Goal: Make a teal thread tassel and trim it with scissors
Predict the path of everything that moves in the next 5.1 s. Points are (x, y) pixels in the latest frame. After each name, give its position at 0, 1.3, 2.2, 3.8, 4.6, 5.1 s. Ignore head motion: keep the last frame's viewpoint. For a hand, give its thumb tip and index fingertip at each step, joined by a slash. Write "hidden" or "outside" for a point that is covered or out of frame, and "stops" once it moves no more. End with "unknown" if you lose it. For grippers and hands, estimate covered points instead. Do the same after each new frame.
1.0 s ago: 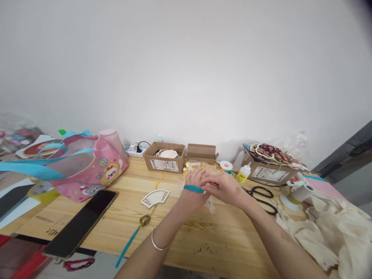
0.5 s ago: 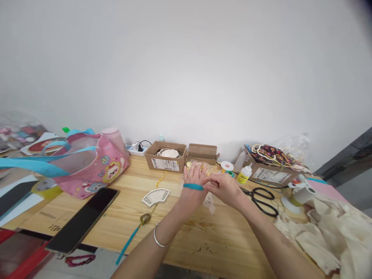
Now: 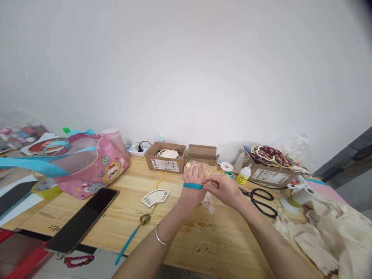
teal thread bundle: (194, 186) (190, 185) (194, 180) (214, 158) (209, 243) (221, 262)
black scissors: (260, 201) (260, 201) (260, 201) (260, 201) (258, 193) (269, 234)
left hand: (204, 179)/(206, 166) (177, 159)/(207, 157) (184, 155)/(218, 169) (207, 127)/(245, 139) outside/(238, 267) outside
right hand: (205, 186)/(203, 185) (200, 206)/(194, 210) unknown

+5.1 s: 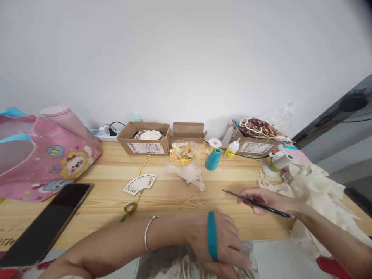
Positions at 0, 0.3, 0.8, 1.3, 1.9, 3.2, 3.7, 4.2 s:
teal thread bundle: (213, 236) (217, 238) (214, 238) (204, 202) (209, 218) (212, 206) (223, 204) (235, 213)
black scissors: (259, 205) (259, 220) (248, 219) (253, 184) (261, 181) stops
left hand: outside/(244, 268) outside/(237, 258) outside/(236, 259) (205, 173)/(243, 206) (233, 202)/(251, 238) (219, 174)/(235, 238) (233, 176)/(251, 236) (236, 201)/(245, 226)
right hand: (250, 209)/(239, 204) (266, 243)/(240, 219) (242, 234)/(239, 229) (244, 181)/(237, 175) (219, 199)/(215, 206) (224, 198)/(216, 195) (232, 196)/(231, 197) (242, 214)/(238, 220)

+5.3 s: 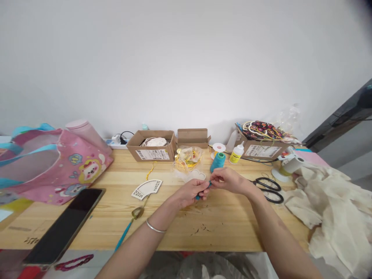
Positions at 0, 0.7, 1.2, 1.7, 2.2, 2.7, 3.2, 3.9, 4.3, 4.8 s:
teal thread bundle: (202, 192) (202, 193) (193, 177) (190, 174) (190, 174) (211, 174) (194, 181) (185, 178) (186, 187) (195, 193)
white spool of gold thread: (287, 169) (287, 169) (287, 169) (287, 169) (291, 165) (277, 158) (276, 162) (235, 163) stops
left hand: (211, 183)/(210, 191) (208, 185)/(211, 192) (196, 168)/(198, 173) (194, 166)/(195, 170) (195, 167)/(196, 170) (216, 168)/(220, 173) (199, 173)/(201, 182) (190, 171)/(193, 176) (192, 181)/(194, 190) (202, 185)/(203, 197)
right hand: (213, 182)/(211, 184) (219, 174)/(222, 182) (213, 168)/(218, 165) (212, 164)/(217, 163) (287, 158)/(304, 153) (293, 163)/(306, 145) (285, 159)/(293, 148) (216, 202)/(217, 203) (280, 183)/(277, 186) (236, 187)/(231, 187)

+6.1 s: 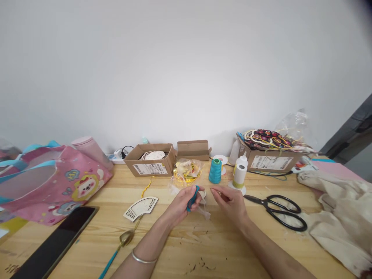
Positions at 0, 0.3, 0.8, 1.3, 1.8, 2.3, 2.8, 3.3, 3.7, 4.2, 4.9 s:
teal thread bundle: (193, 198) (198, 201) (199, 203) (198, 202) (200, 203) (204, 200) (203, 197) (196, 202) (195, 203) (195, 201) (199, 205)
left hand: (197, 187)/(204, 191) (206, 194)/(207, 199) (205, 194)/(207, 201) (204, 192)/(203, 204) (207, 195)/(204, 208) (207, 197)/(207, 207) (205, 196)/(206, 206) (202, 192)/(203, 196) (201, 193)/(204, 194) (201, 194)/(206, 190) (205, 197)/(206, 201)
right hand: (213, 190)/(209, 191) (214, 192)/(209, 190) (210, 191)/(206, 190) (208, 194)/(205, 193) (208, 195)/(207, 198) (206, 193)/(205, 191) (209, 190)/(203, 192) (206, 194)/(202, 189) (205, 196)/(201, 190) (213, 191)/(212, 192) (208, 195)/(207, 197)

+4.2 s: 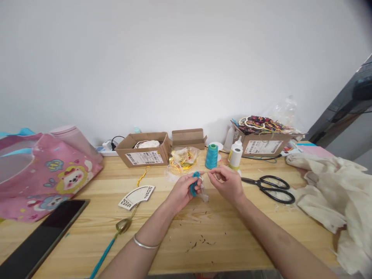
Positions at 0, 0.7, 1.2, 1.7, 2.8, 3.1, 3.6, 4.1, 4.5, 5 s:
teal thread bundle: (194, 184) (197, 187) (198, 187) (199, 187) (200, 188) (201, 189) (203, 192) (204, 197) (206, 190) (202, 187)
left hand: (199, 177)/(203, 173) (203, 180)/(204, 184) (204, 180)/(205, 184) (204, 180)/(205, 185) (207, 183)/(206, 190) (207, 183)/(212, 186) (204, 177)/(209, 186) (215, 184)/(217, 191) (221, 176)/(222, 179) (206, 170)/(209, 171)
right hand: (210, 173)/(209, 175) (206, 177)/(205, 180) (205, 178)/(204, 180) (207, 175)/(204, 174) (204, 175)/(205, 176) (208, 171)/(209, 175) (205, 174)/(206, 177) (209, 170)/(211, 174) (223, 158)/(223, 163) (218, 166)/(213, 175)

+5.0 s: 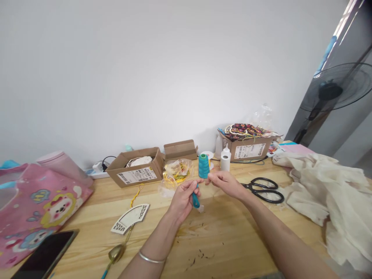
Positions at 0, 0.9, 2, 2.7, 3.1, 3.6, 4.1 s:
teal thread bundle: (195, 199) (201, 217) (202, 208) (203, 222) (204, 222) (199, 209) (198, 205)
left hand: (198, 181)/(201, 181) (214, 199)/(220, 201) (209, 191)/(212, 199) (219, 206)/(222, 215) (215, 201)/(222, 208) (204, 187)/(208, 193) (202, 185)/(208, 187)
right hand: (208, 175)/(206, 185) (203, 182)/(199, 179) (201, 183)/(202, 186) (205, 176)/(202, 177) (200, 182)/(198, 184) (207, 186)/(203, 187) (203, 190)/(200, 188)

